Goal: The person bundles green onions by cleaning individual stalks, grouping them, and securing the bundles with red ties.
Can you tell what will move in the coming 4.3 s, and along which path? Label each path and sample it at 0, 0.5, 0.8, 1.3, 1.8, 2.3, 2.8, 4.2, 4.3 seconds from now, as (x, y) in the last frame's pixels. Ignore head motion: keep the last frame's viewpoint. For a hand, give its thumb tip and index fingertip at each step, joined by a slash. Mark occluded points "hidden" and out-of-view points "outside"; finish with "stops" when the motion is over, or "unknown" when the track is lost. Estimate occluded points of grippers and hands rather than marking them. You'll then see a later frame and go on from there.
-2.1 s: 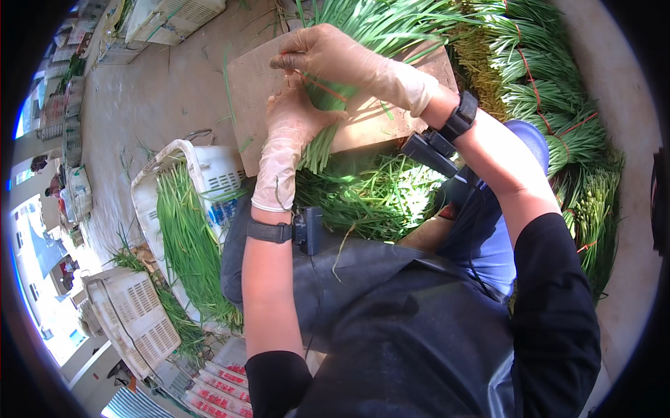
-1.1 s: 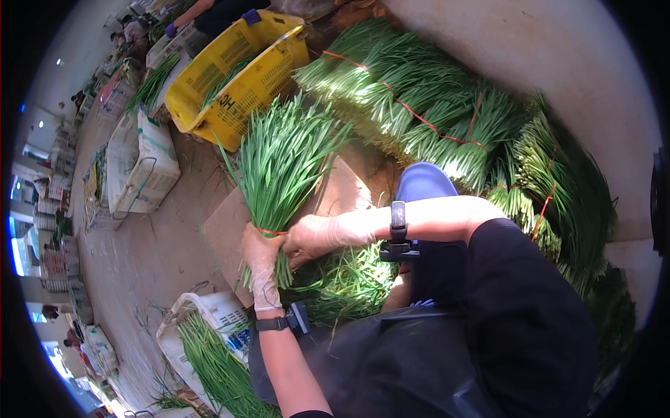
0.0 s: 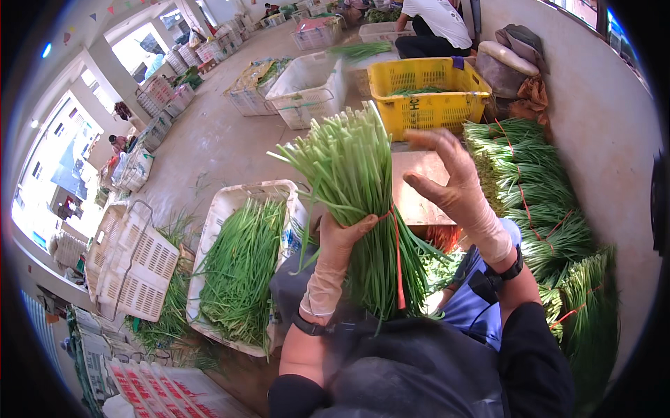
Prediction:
tied bundle of green onions: (364, 204) (368, 215) (360, 205) (356, 210) (355, 211) (354, 217) (349, 219) (357, 216) (356, 217)
red tie: (396, 230) (406, 235) (410, 232) (404, 235) (396, 236) (400, 247) hidden hidden hidden
left hand: (378, 215)/(367, 192) (390, 225)/(363, 201) (382, 219)/(348, 199) (386, 223)/(342, 203) (376, 225)/(340, 208) (373, 235)/(337, 215) (377, 238)/(345, 219) (346, 240)/(341, 222) (357, 241)/(341, 221)
right hand: (402, 190)/(405, 143) (379, 104)/(386, 101) (385, 178)/(394, 173) (376, 189)/(371, 170) (408, 189)/(409, 165) (388, 188)/(394, 174) (380, 208)/(376, 193) (383, 229)/(389, 208) (383, 228)/(388, 207)

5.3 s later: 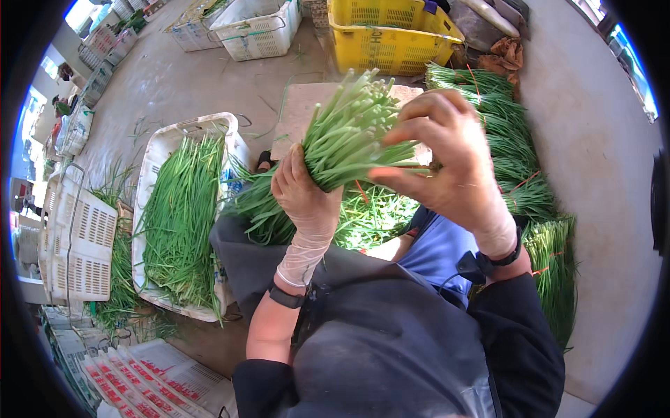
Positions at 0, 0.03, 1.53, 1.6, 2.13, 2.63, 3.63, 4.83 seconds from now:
tied bundle of green onions: (333, 152) (334, 151) (324, 147) (325, 149) (321, 151) (298, 146) (188, 132) hidden
red tie: (361, 192) (363, 192) (360, 186) (363, 190) (374, 190) (358, 172) (111, 122) hidden
left hand: (342, 166)/(298, 144) (344, 166)/(300, 143) (337, 165)/(292, 142) (340, 167)/(296, 142) (340, 173)/(305, 145) (321, 157)/(283, 136) (105, 123)/(140, 85) unknown
right hand: (395, 154)/(408, 139) (394, 152)/(408, 141) (389, 132)/(397, 104) (371, 136)/(377, 116) (381, 75)/(368, 87) (411, 102)/(408, 74) (370, 165)/(368, 162) (343, 203)/(348, 193)

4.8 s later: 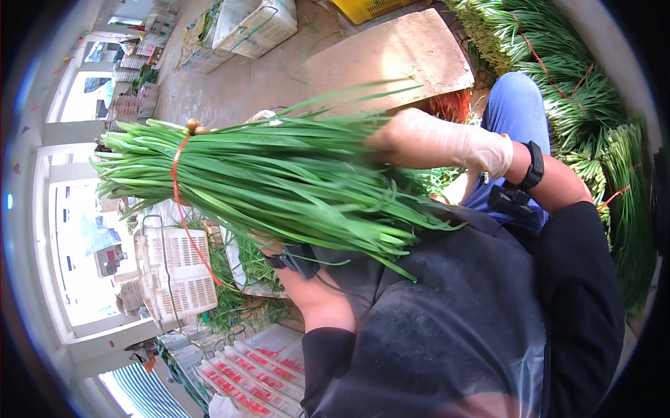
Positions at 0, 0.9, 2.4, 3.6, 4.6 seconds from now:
tied bundle of green onions: hidden outside (635, 183) stops
red tie: hidden outside (622, 191) stops
single green onion stalk: hidden hidden (301, 75) (373, 86) (405, 68)
right hand: (379, 160)/(384, 148) outside (468, 117)/(466, 117) (470, 100)/(467, 100) (562, 21)/(549, 19)

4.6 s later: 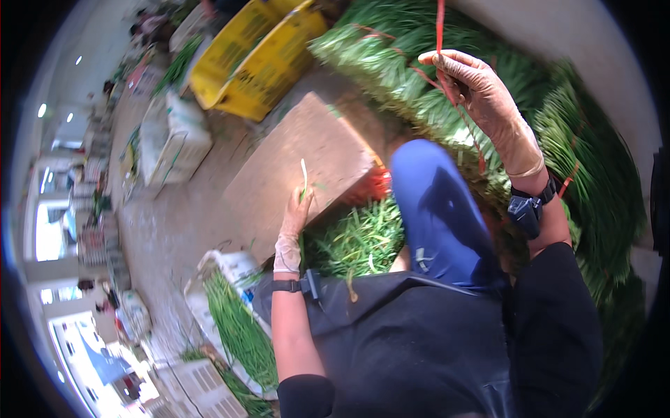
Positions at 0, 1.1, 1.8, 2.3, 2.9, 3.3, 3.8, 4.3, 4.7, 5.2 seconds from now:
red tie: (441, 57) (276, 202) (272, 210) stops
single green onion stalk: (305, 180) (277, 171) (292, 191) stops
loose bunch of green onions: hidden hidden (251, 304) (248, 285) (234, 323) (224, 320) (227, 341) (250, 392) (208, 414) (188, 375)
left hand: (313, 195)/(309, 197) (202, 279)/(186, 270) (233, 292)/(222, 297) (261, 279)/(234, 283) (236, 335)/(226, 329) (257, 333)/(221, 325) (236, 355)/(238, 346) (241, 412)/(237, 401) outside (133, 394)/(115, 365)
right hand: (434, 64)/(419, 68) (303, 182)/(306, 181) (381, 281)/(377, 275) (361, 272)/(361, 268) (245, 305)/(215, 280) (246, 328)/(223, 316) (242, 343)/(217, 334) (268, 297)/(268, 289) (203, 386)/(170, 366) (142, 381)/(125, 363)

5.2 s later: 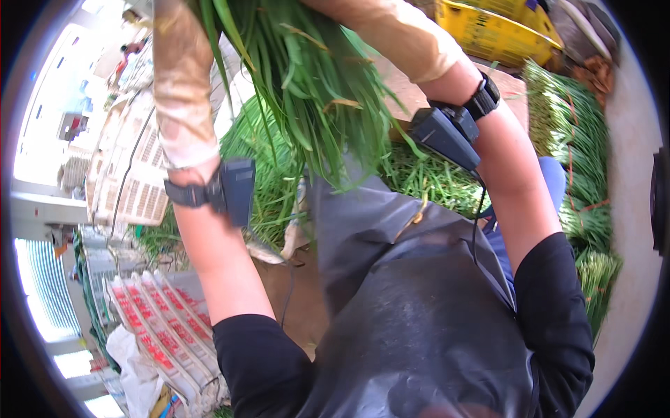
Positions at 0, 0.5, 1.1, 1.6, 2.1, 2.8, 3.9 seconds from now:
loose bunch of green onions: (298, 68) (451, 67) (423, 78) (518, 64) (531, 132) (377, 174) (344, 229)
left hand: outside outside (429, 76)/(466, 52) (527, 49)/(540, 32) (488, 66)/(474, 27) (353, 271)/(348, 251) (309, 290)/(306, 268)
right hand: outside (395, 14)/outside (416, 77)/(415, 67) (535, 78)/(547, 32) (550, 30)/outside (475, 85)/(464, 82) (441, 137)/(435, 138)

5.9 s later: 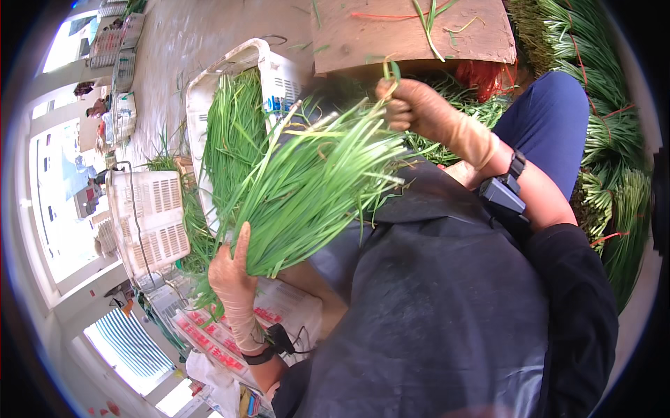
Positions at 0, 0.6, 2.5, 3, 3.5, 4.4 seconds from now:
loose bunch of green onions: (304, 193) (305, 206) (324, 208) (323, 217) stops
left hand: (251, 259)/(248, 225) (271, 261)/(262, 240) (285, 263)/(272, 247) (278, 264)/(276, 249) (275, 262)/(276, 242) (280, 251)/(282, 238)
right hand: (374, 101)/(375, 108) (342, 165)/(353, 145) (399, 101)/(396, 88) (316, 136)/(320, 146) (320, 145)/(292, 128) (333, 112)/(341, 116)

